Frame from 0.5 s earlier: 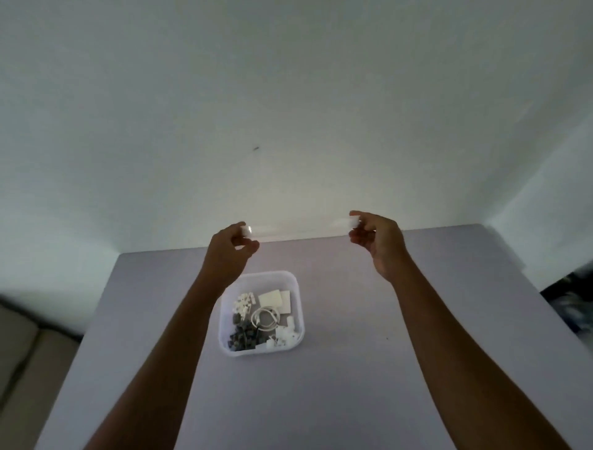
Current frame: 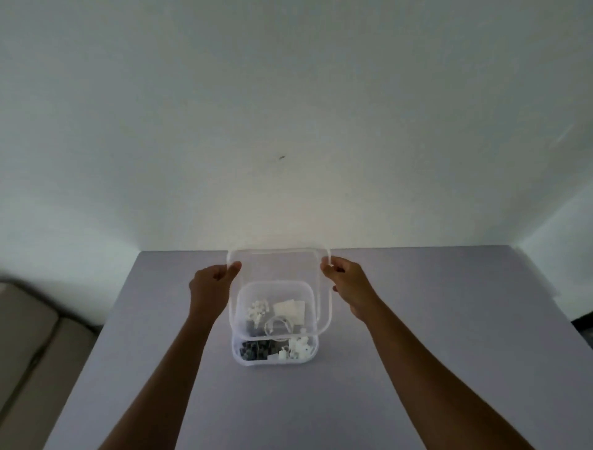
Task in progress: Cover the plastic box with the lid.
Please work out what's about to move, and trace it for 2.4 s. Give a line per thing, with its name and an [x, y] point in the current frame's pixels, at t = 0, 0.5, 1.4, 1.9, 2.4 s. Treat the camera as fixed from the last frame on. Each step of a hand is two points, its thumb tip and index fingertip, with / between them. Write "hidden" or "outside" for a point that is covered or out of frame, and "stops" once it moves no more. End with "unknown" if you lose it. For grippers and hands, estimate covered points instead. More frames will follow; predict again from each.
clear plastic lid: [279, 292] [275, 317] [275, 318] [290, 301] [318, 269]
clear plastic box with small parts: [275, 324] [275, 324] [276, 323] [290, 306] [318, 276]
left hand: [236, 262]/[227, 288] [239, 298]/[233, 311] [241, 302]/[235, 305] [258, 286]/[258, 298] [286, 258]/[287, 269]
right hand: [320, 266]/[319, 265] [310, 293]/[322, 304] [309, 294]/[312, 311] [322, 282]/[324, 297] [351, 259]/[348, 268]

